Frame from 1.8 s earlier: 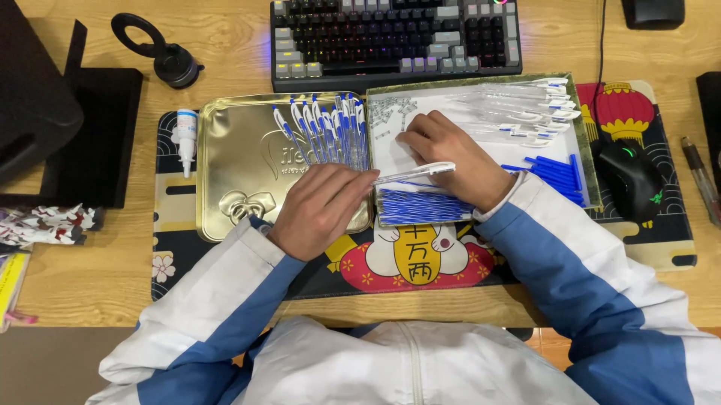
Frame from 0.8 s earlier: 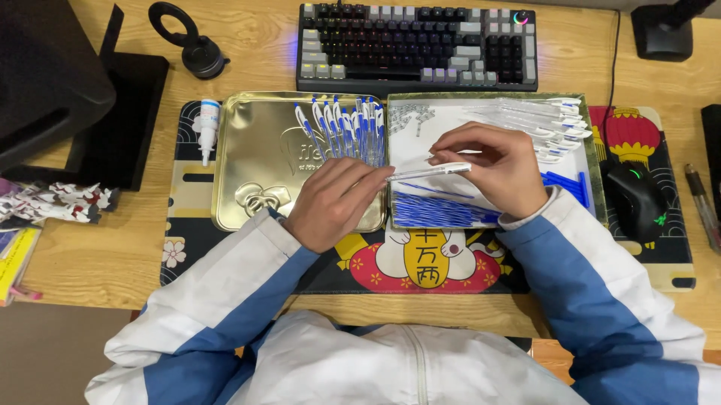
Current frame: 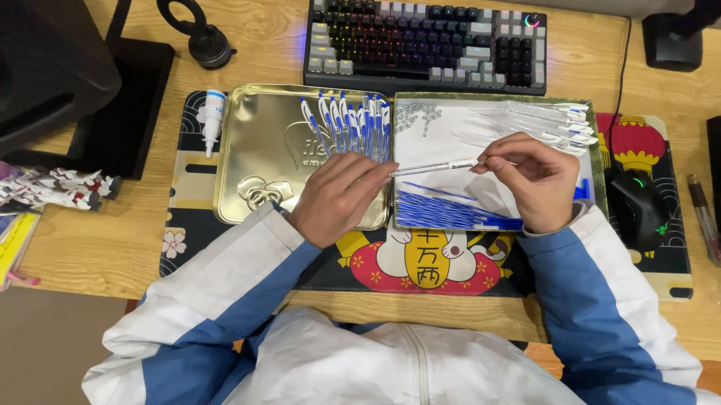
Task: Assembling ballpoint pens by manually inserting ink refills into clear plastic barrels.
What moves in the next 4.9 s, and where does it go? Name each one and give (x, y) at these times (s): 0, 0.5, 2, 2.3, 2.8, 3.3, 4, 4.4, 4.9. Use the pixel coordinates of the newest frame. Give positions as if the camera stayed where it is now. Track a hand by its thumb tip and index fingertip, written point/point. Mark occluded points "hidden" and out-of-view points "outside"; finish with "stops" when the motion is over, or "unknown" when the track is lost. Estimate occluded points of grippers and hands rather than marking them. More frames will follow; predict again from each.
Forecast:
clear pen barrel with white clip: (435, 168) (433, 168) (432, 169) (425, 159) (427, 163) (419, 145) (424, 148) (426, 153) (427, 165)
blue ink refill: hidden hidden hidden hidden (470, 202) (502, 152) (527, 146) (526, 149) (414, 167)
left hand: (384, 180)/(395, 169) (386, 180)/(394, 170) (386, 178)/(400, 167) (383, 176)/(396, 163) (384, 176)/(397, 163) (376, 168)/(386, 154) (383, 171)/(387, 155) (384, 173)/(389, 157) (389, 181)/(393, 165)
right hand: (485, 159)/(489, 152) (486, 157)/(488, 150) (476, 164)/(475, 155) (463, 176)/(456, 167) (441, 208)/(441, 201) (502, 165)/(506, 146) (543, 146)/(524, 143) (534, 147)/(518, 146) (499, 187)/(499, 152)

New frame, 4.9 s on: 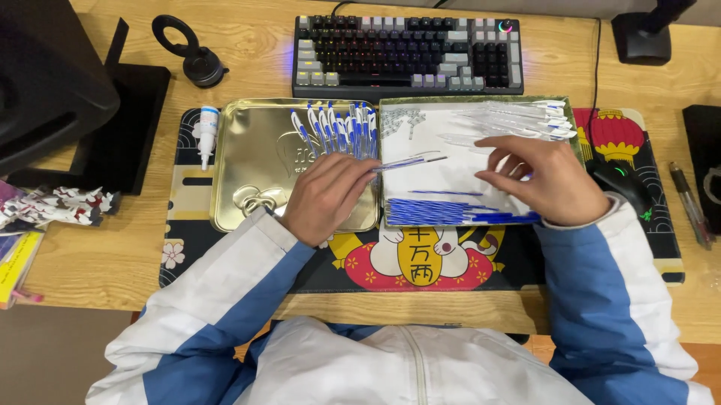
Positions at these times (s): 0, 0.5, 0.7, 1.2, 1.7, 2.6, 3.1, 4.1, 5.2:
clear pen barrel with white clip: (409, 162) (411, 163) (411, 162) (411, 161) (410, 160) (412, 162) (415, 168) (416, 173) (420, 180)
blue pen plunger: hidden hidden hidden (538, 186) (526, 179) (472, 162) (480, 165) (472, 175) (480, 176)
left hand: (374, 180)/(377, 164) (375, 179)/(379, 164) (374, 179)/(378, 164) (375, 179)/(379, 164) (373, 179)/(379, 163) (371, 180)/(382, 167) (374, 182)/(382, 170) (373, 183)/(383, 172) (378, 191)/(390, 180)
right hand: (481, 180)/(478, 147) (516, 201)/(515, 187) (521, 198)/(519, 184) (526, 203)/(520, 193) (511, 179)/(502, 172) (473, 163)/(465, 153) (474, 163)/(464, 159) (469, 181)/(461, 169) (460, 181)/(469, 173)

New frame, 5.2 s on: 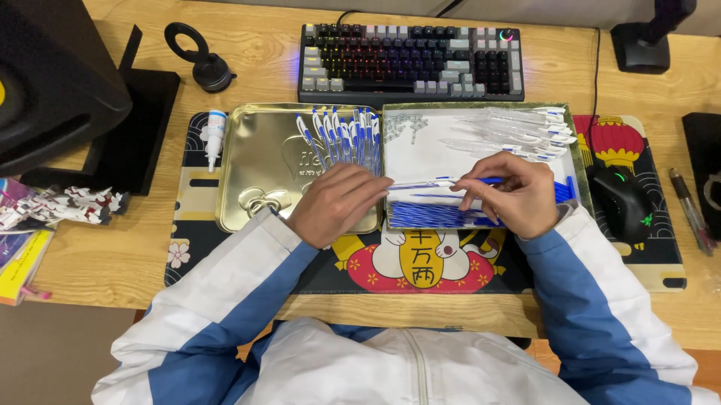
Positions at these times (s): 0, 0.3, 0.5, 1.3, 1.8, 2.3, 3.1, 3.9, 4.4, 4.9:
clear pen barrel with white clip: (422, 185) (424, 185) (424, 183) (420, 185) (420, 200) (427, 203) (424, 181) (428, 205) (350, 118) (314, 138)
blue pen plunger: (481, 181) (481, 185) (477, 181) (453, 186) (461, 199) (469, 214) (463, 179) (460, 214) (360, 84) hidden
left hand: (381, 195)/(393, 184) (382, 195)/(393, 183) (381, 196)/(392, 183) (377, 192)/(392, 180) (375, 195)/(391, 185) (382, 202)/(397, 193) (380, 191)/(394, 177) (382, 203)/(401, 193) (341, 160)/(344, 137) (323, 169)/(313, 175)
right hand: (461, 186)/(470, 178) (468, 185)/(468, 183) (476, 181)/(466, 175) (456, 190)/(436, 178) (451, 216)/(426, 197) (434, 218)/(427, 198) (472, 183)/(433, 165) (426, 221)/(414, 201) (442, 189)/(423, 166) (456, 179)/(438, 165)

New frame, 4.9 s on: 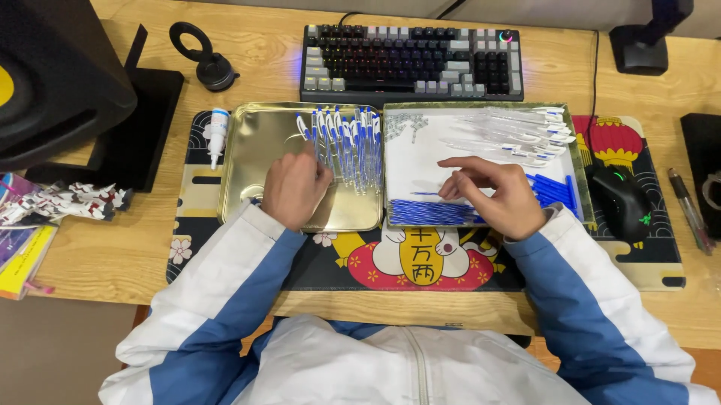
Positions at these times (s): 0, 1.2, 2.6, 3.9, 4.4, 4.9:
clear pen barrel with white clip: hidden (488, 157) (483, 158) (411, 169) (404, 162) (402, 161)
left hand: (324, 168)/(315, 174) (321, 156)/(319, 144) (327, 157)/(323, 134) (380, 189)/(387, 170) (378, 187)/(385, 169) (375, 184)/(380, 167)
right hand: (456, 177)/(438, 164) (496, 169)/(498, 157) (482, 161)/(484, 156) (425, 172)/(409, 135) (411, 168)/(417, 167) (430, 175)/(431, 169)

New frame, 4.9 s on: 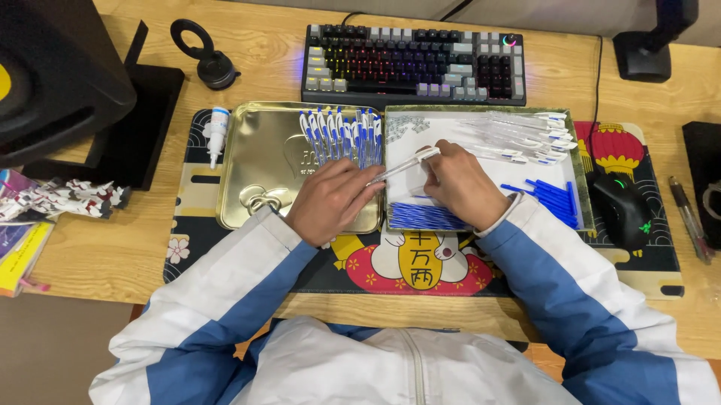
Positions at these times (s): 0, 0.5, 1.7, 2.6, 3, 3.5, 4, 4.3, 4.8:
blue ink refill: (447, 200) (447, 200) (447, 200) (442, 179) (484, 142) (477, 149) (474, 151) (455, 152) (388, 165)
left hand: (377, 188)/(383, 171) (372, 182)/(379, 167) (366, 179)/(380, 163) (366, 178)/(381, 163) (364, 185)/(382, 164) (374, 185)/(383, 169) (375, 183)/(383, 169) (372, 183)/(387, 169) (370, 178)/(378, 168)
right hand: (432, 179)/(433, 173) (434, 139)/(428, 127) (442, 194)/(440, 179) (472, 183)/(468, 177) (527, 132)/(522, 133) (517, 137)/(511, 141) (512, 140)/(507, 142) (478, 182)/(486, 129) (518, 203)/(524, 188)

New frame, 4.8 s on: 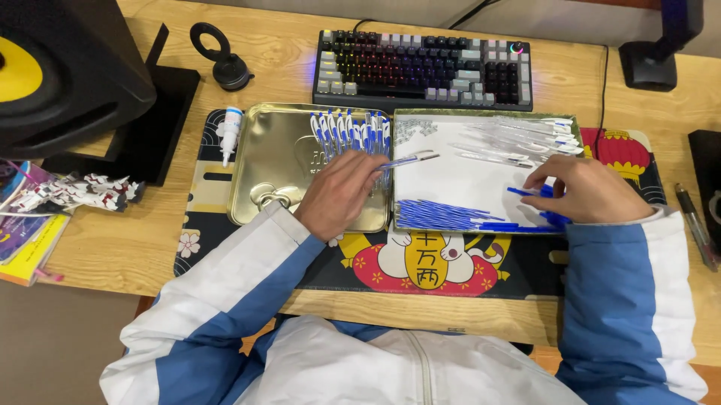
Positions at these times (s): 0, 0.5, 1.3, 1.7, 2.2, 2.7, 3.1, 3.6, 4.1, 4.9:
clear pen barrel with white clip: (407, 161) (408, 160) (409, 168) (413, 174) (416, 183) (419, 172) (414, 167) (414, 165) (416, 164) (421, 189)
blue pen plunger: hidden (539, 182) (540, 176) (504, 164) (458, 186) (462, 179) (464, 176) (460, 168) (454, 163) (462, 192)
left hand: (378, 176)/(386, 166) (380, 178)/(388, 164) (383, 183)/(391, 166) (386, 186)/(396, 173) (385, 187)/(403, 175) (382, 181)/(399, 167) (381, 178)/(397, 165) (377, 176)/(394, 161) (378, 174)/(394, 161) (391, 196)/(403, 183)
right hand: (523, 204)/(530, 190) (538, 206)/(535, 194) (538, 196)/(539, 174) (503, 175)/(501, 167) (466, 192)/(448, 178) (473, 186)/(456, 174) (471, 185)/(460, 172) (473, 178)/(462, 166) (473, 174)/(460, 164) (487, 197)/(428, 181)

